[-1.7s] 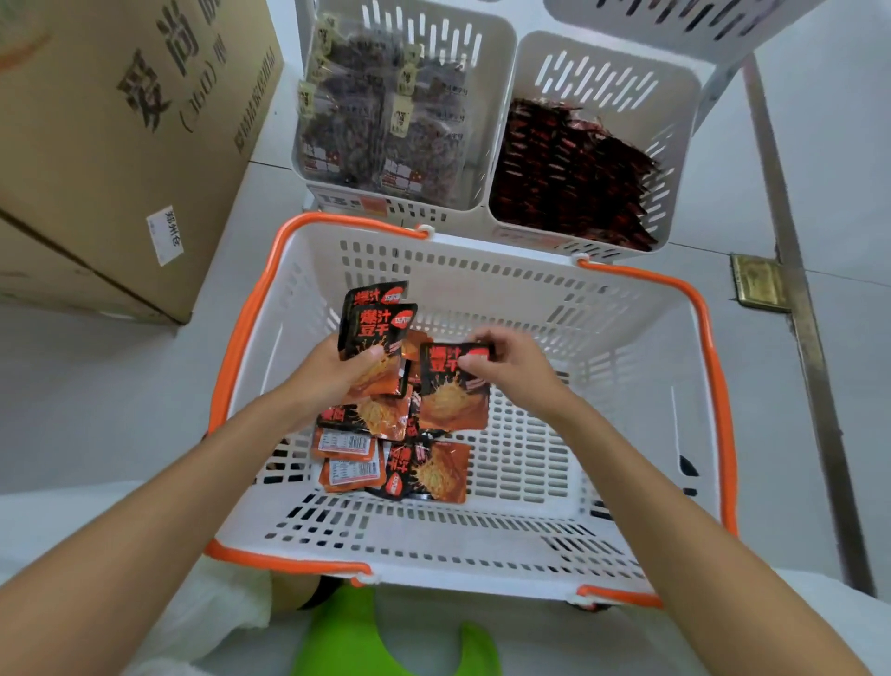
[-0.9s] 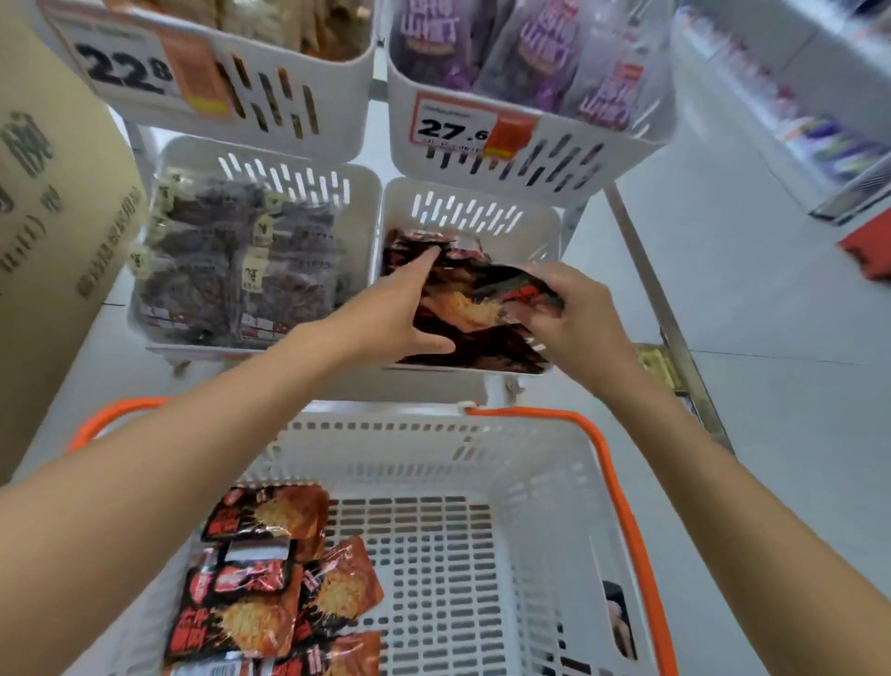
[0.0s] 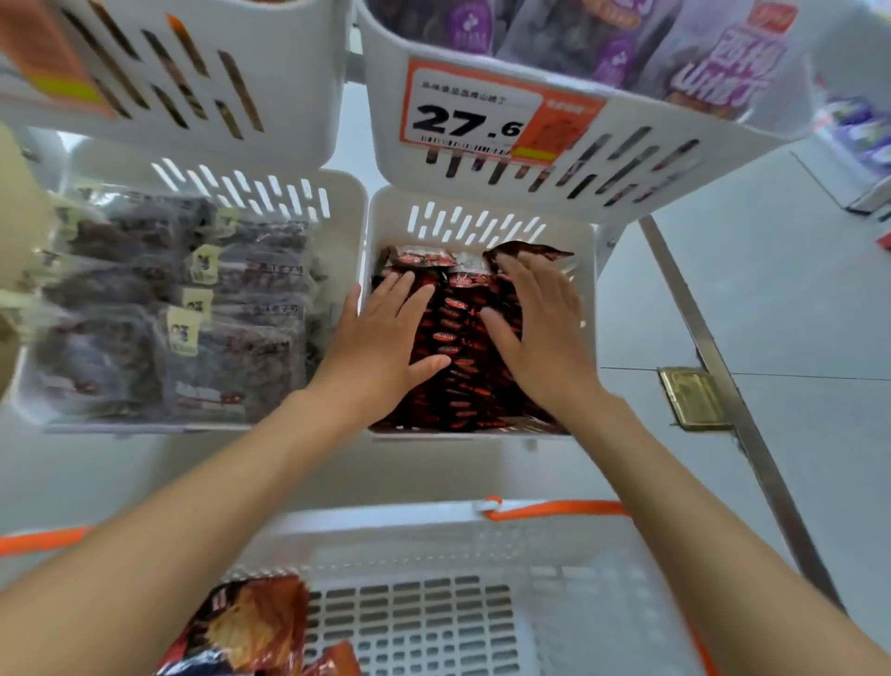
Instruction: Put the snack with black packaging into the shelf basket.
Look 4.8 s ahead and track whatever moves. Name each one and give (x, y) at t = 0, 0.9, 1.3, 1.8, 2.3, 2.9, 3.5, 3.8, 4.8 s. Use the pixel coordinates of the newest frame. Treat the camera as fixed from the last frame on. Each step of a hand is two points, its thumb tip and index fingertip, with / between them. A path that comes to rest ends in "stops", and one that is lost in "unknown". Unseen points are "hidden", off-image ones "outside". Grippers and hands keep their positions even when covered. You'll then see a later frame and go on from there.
bunch of black snack packets: (331, 662) (370, 634) outside (320, 649) (417, 442) (435, 256) (440, 231) stops
bunch of black snack packets: (248, 623) (248, 623) (248, 623) (248, 623) (248, 623) (248, 623) (248, 623) (248, 623) outside
left hand: (451, 351)/(430, 277) outside outside outside/(234, 648) (411, 511)/(387, 399) (436, 370)/(387, 277) (412, 408)/(394, 331) (217, 663)/(224, 596) outside
right hand: (487, 308)/(502, 264) outside/(360, 666) outside outside (414, 502)/(410, 507) (447, 274)/(452, 220) (464, 402)/(459, 347) outside/(308, 647) outside

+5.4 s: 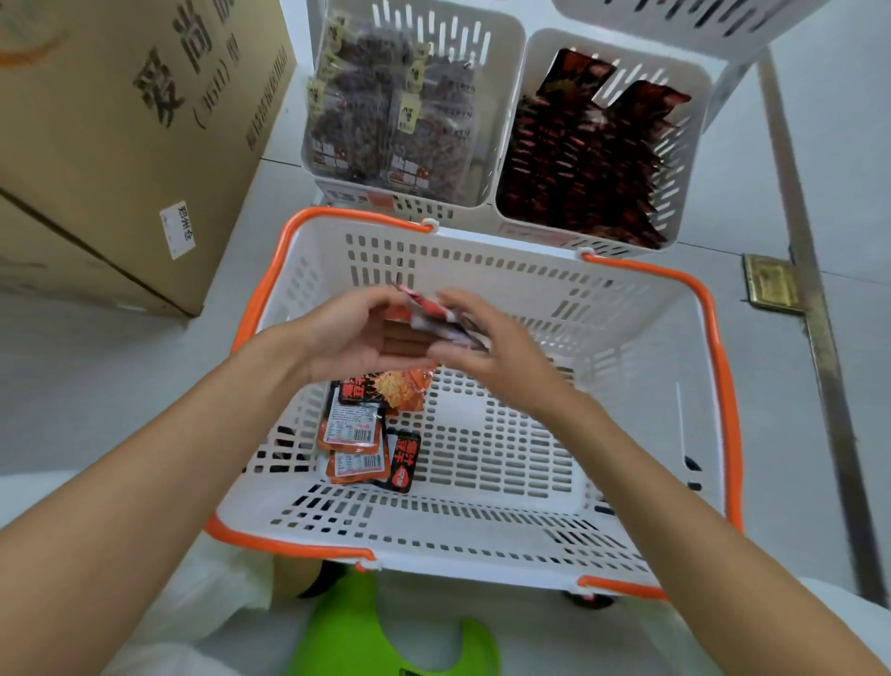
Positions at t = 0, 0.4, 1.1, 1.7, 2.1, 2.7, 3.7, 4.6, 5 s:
bunch of black snack packets: (443, 321) (381, 338) (426, 340) (583, 180) (538, 133) (540, 149) stops
bunch of black snack packets: hidden hidden hidden (414, 354) (414, 354) (414, 354) (399, 365) (467, 369) (498, 379)
left hand: (419, 300)/(435, 327) (379, 328)/(376, 318) (394, 306)/(398, 304) (517, 151)/(503, 134) (520, 182)/(498, 114) (515, 188)/(494, 126) (340, 315)/(334, 269) (403, 376)/(391, 355) (427, 399)/(407, 368)
right hand: (435, 346)/(431, 295) (397, 370)/(406, 322) (457, 349)/(450, 339) (581, 181)/(614, 154) (535, 142)/(587, 100) (538, 142)/(594, 102) (395, 396)/(409, 346) (464, 370)/(467, 367) (500, 373)/(497, 373)

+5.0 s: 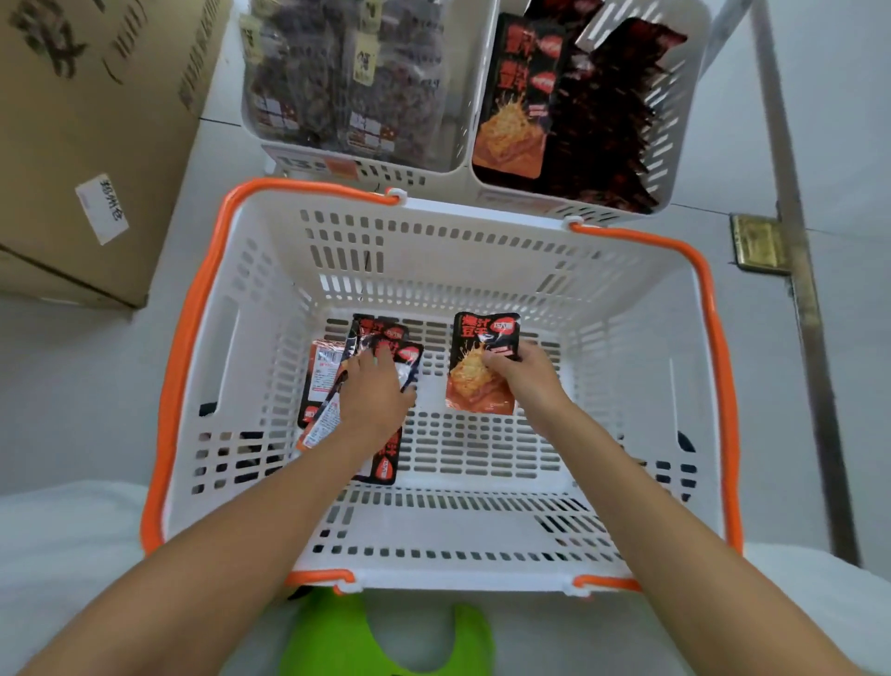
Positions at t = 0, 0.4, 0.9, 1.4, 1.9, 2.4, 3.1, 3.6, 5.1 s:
bunch of black snack packets: (519, 100) (519, 100) (519, 100) (519, 100) (519, 100) (521, 96) (519, 106) (514, 106) (518, 79)
bunch of black snack packets: (482, 362) (463, 351) (466, 344) (555, 181) (580, 84) (584, 100) (584, 109) stops
bunch of black snack packets: (365, 453) (365, 453) (365, 453) (365, 453) (365, 453) (365, 453) (365, 453) (365, 453) (370, 415)
left hand: (407, 385)/(383, 353) (382, 337)/(374, 334) (430, 318)/(439, 336) (536, 119)/(523, 122) (540, 172)/(509, 63) (537, 168)/(526, 59) (523, 169)/(520, 69) (512, 163)/(512, 78) (337, 392)/(343, 306)
right hand: (484, 355)/(481, 356) (468, 359)/(471, 342) (482, 348)/(473, 338) (564, 182)/(573, 150) (573, 115)/(624, 42) (580, 117)/(631, 58) (560, 144)/(589, 78) (555, 171)/(596, 90) (378, 431)/(378, 421)

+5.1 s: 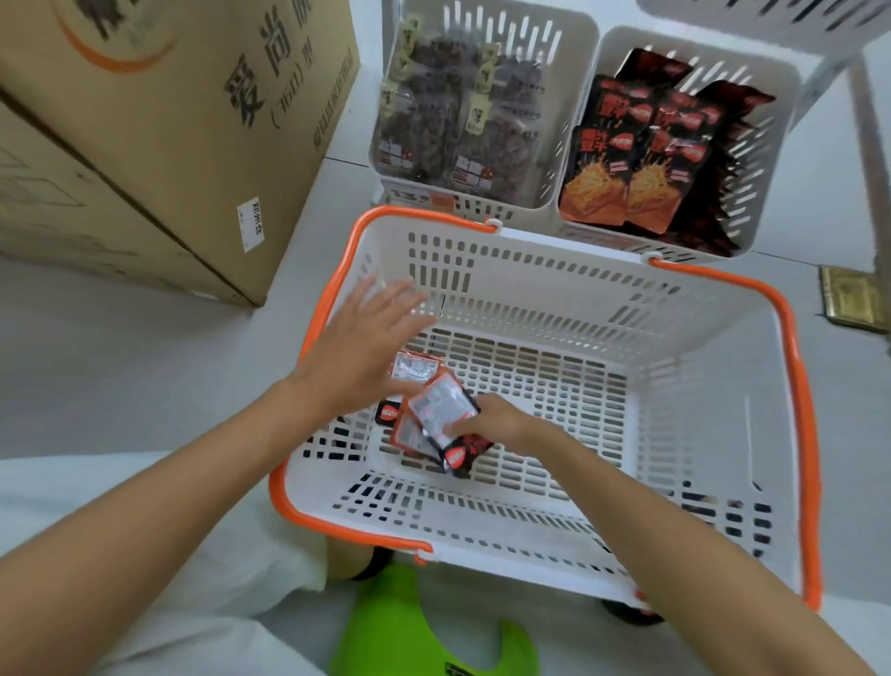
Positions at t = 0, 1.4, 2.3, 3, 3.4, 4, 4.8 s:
bunch of black snack packets: (445, 418) (567, 311) (700, 170) (700, 205) (701, 196) (699, 201) (691, 203)
black snack packet: (408, 379) (538, 296) (592, 151) (599, 155) (597, 154) (595, 187) (599, 177)
left hand: (423, 391)/(437, 317) (533, 193)/(557, 250) (663, 223)/(656, 135) (665, 227)/(653, 146) (657, 197)/(653, 139) (626, 226)/(612, 157) (613, 223)/(609, 156)
right hand: (448, 436)/(447, 427) (584, 293)/(582, 273) (688, 163)/(753, 104) (702, 197)/(747, 153) (688, 215)/(753, 144) (678, 234)/(716, 165) (674, 239)/(712, 163)

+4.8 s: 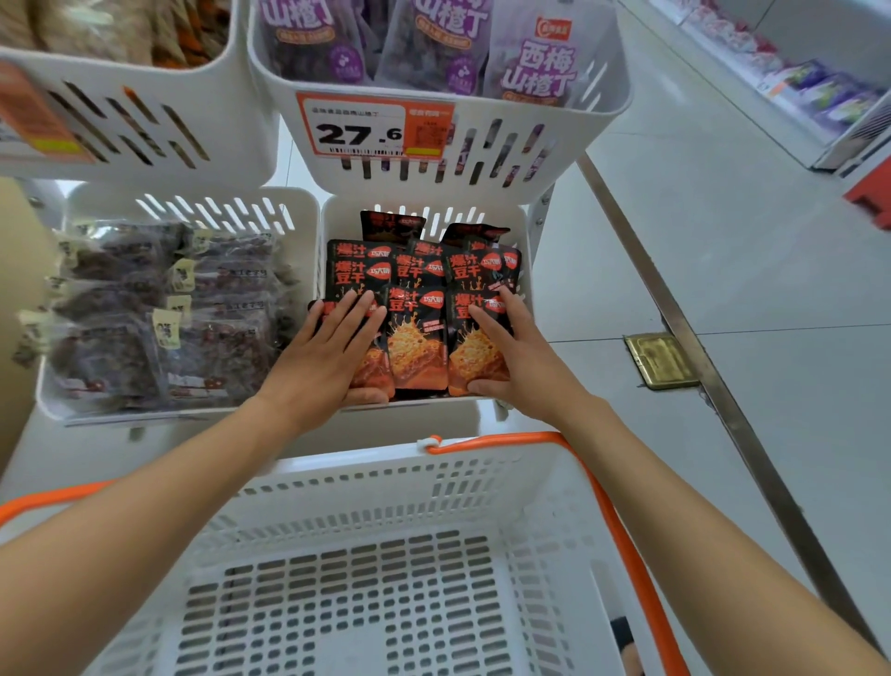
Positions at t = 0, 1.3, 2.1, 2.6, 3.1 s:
left hand: (393, 390)/(374, 312) (365, 380)/(375, 306) (365, 404)/(367, 317) (368, 384)/(364, 308) (376, 386)/(369, 302)
right hand: (468, 383)/(474, 302) (445, 365)/(465, 295) (449, 365)/(471, 294) (450, 365)/(470, 297) (443, 368)/(464, 300)

